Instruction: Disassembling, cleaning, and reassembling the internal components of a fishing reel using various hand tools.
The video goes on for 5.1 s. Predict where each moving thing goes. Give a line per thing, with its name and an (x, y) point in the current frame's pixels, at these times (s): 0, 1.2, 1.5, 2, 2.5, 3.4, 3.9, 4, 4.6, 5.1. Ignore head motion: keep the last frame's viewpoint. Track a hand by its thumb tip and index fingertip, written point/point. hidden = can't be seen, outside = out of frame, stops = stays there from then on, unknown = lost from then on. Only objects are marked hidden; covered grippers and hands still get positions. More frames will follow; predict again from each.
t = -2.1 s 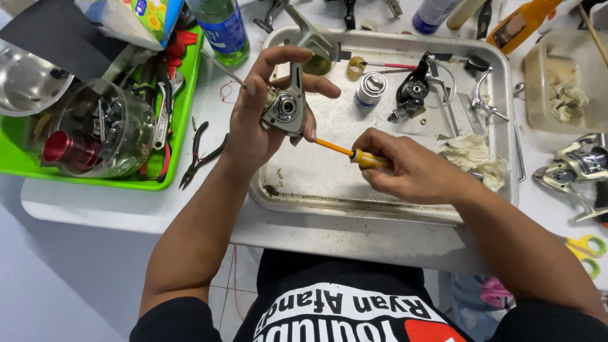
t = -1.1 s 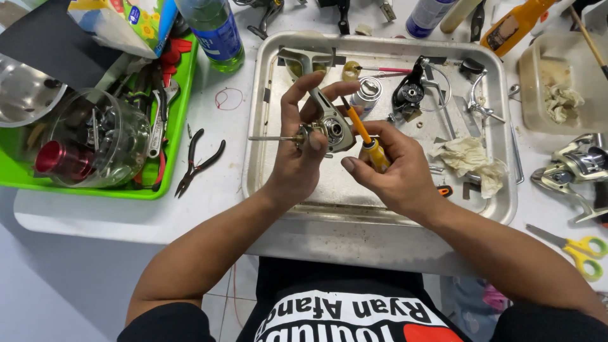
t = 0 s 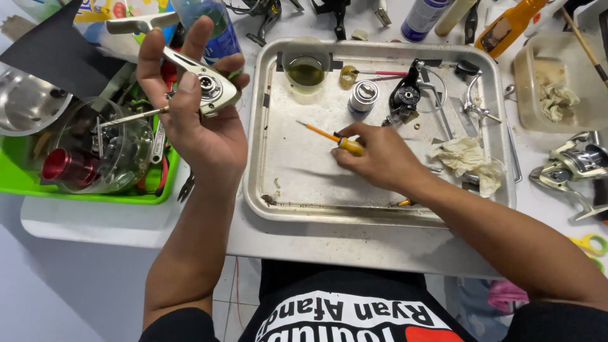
silver fishing reel body: (205, 89) (293, 132) (239, 107) (227, 105) (281, 122) (298, 134) (296, 141) (295, 142) (299, 146) (293, 140)
yellow-handled screwdriver: (346, 144) (396, 147) (329, 167) (369, 146) (501, 104) (382, 152) (383, 157) (383, 157) (378, 157) (377, 141)
left hand: (190, 76)/(158, 39) (274, 114)/(309, 88) (194, 82)/(232, 51) (171, 80)/(217, 48) (251, 87)/(291, 73) (295, 153)/(321, 92) (340, 159)/(319, 95) (342, 158)/(321, 96) (345, 159)/(342, 118) (336, 139)/(327, 137)
right hand: (334, 154)/(339, 138) (397, 161)/(397, 145) (328, 169)/(313, 149) (367, 157)/(363, 148) (471, 107)/(511, 106) (394, 172)/(392, 147) (398, 175)/(397, 153) (399, 175)/(398, 153) (387, 166)/(384, 161) (435, 129)/(417, 111)

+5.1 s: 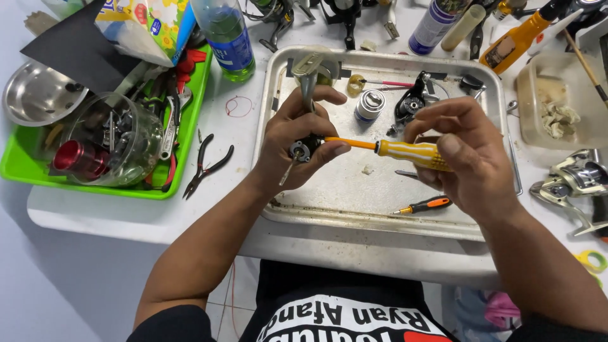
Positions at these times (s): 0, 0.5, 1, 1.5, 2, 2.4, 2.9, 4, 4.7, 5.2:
yellow-handled screwdriver: (386, 148) (384, 145) (385, 140) (390, 145) (394, 136) (396, 137) (394, 138) (388, 142) (392, 135) (394, 134)
left hand: (347, 144)/(337, 142) (346, 142)/(340, 138) (343, 136)/(339, 135) (350, 148)/(343, 105) (338, 142)/(340, 111) (341, 141)/(346, 115) (337, 141)/(345, 115) (345, 143)/(345, 101) stops
right hand: (442, 139)/(426, 121) (457, 128)/(411, 130) (423, 146)/(431, 120) (420, 155)/(420, 132) (427, 143)/(428, 127) (423, 153)/(431, 133) (426, 149)/(428, 133) (416, 161)/(429, 127) (444, 128)/(420, 120) (452, 140)/(429, 112)

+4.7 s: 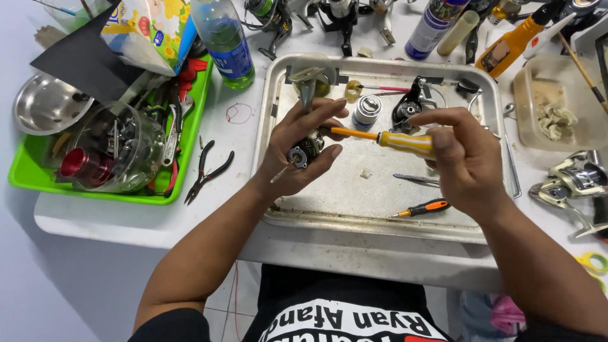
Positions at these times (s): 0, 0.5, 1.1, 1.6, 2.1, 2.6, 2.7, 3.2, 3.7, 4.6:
silver fishing reel body: (305, 146) (306, 147) (306, 148) (303, 146) (305, 143) (304, 137) (306, 133) (308, 137) (306, 135) (307, 131)
yellow-handled screwdriver: (388, 139) (389, 137) (391, 138) (390, 137) (390, 137) (389, 134) (389, 135) (380, 156) (371, 162) (369, 166)
left hand: (340, 148)/(340, 105) (340, 148)/(339, 102) (338, 152)/(337, 101) (335, 150)/(333, 97) (337, 148)/(333, 92) (317, 148)/(331, 90) (304, 132)/(327, 83) (295, 121)/(334, 88) (312, 129)/(338, 95) (331, 122)/(338, 95)
right hand: (438, 131)/(415, 123) (444, 142)/(424, 116) (444, 125)/(424, 117) (425, 154)/(434, 111) (420, 158)/(442, 112) (419, 148)/(428, 120) (419, 149)/(428, 126) (409, 166)/(416, 143) (393, 173)/(400, 158) (379, 167)/(364, 160)

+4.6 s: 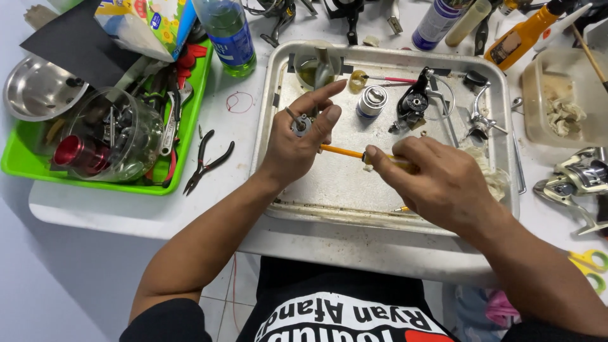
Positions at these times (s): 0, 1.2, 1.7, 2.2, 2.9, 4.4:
yellow-handled screwdriver: (374, 159) (372, 149) (371, 140) (373, 137) (372, 141) (386, 145)
left hand: (336, 112)/(343, 83) (324, 103)/(338, 83) (320, 94)/(334, 79) (319, 92)/(334, 79) (316, 93)/(332, 78) (306, 98)/(338, 87)
right hand: (384, 160)/(369, 153) (395, 169)/(406, 121) (399, 150)/(405, 106) (421, 125)/(401, 112) (390, 154)/(413, 104) (416, 137)/(416, 133)

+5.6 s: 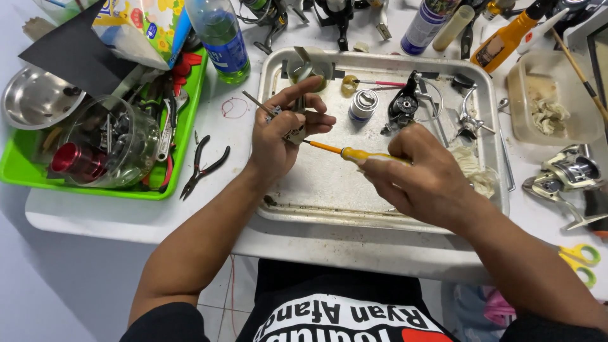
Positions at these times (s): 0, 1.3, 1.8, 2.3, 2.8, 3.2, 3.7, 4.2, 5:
silver fishing reel body: (293, 125) (295, 128) (297, 127) (298, 129) (299, 129) (298, 129) (299, 129) (300, 129) (282, 117)
yellow-handled screwdriver: (353, 154) (354, 156) (359, 152) (358, 154) (359, 153) (360, 156) (361, 157) (362, 158) (360, 134)
left hand: (302, 120)/(318, 80) (303, 119)/(320, 84) (305, 118)/(322, 83) (306, 110)/(324, 85) (307, 104)/(326, 87) (305, 104)/(325, 86) (306, 104)/(327, 88) (306, 105)/(329, 90) (264, 89)/(301, 66)
right hand: (373, 167)/(366, 159) (372, 166)/(375, 137) (390, 149)/(386, 126) (384, 163)/(386, 118) (384, 162)/(384, 123) (384, 175)/(386, 128) (385, 169)/(392, 125) (385, 162)/(385, 136) (386, 149)/(373, 125)

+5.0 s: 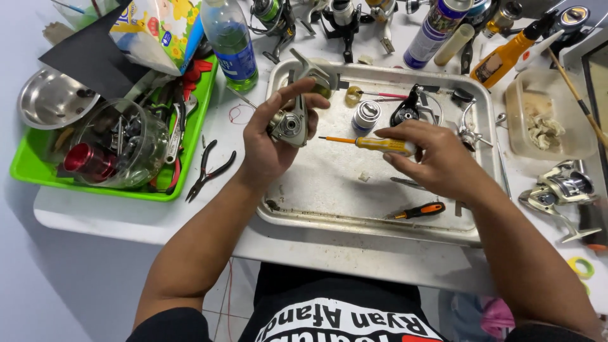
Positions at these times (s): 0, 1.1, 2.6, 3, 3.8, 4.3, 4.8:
silver fishing reel body: (290, 123) (343, 169) (351, 173) (344, 155) stops
yellow-handled screwdriver: (366, 143) hidden (363, 160) (363, 160) (363, 160) hidden hidden
left hand: (274, 97)/(310, 76) (353, 216)/(356, 98) (378, 202)/(357, 104) (354, 148)/(339, 93) (351, 135)/(318, 101) (369, 155)/(344, 109) (362, 149)/(362, 117)
right hand: (389, 157)/(377, 134) (349, 186)/(350, 164) (340, 196)/(353, 169) (353, 188)/(357, 148) (354, 168)/(355, 145) (357, 177)/(352, 146) (357, 174)/(354, 150)

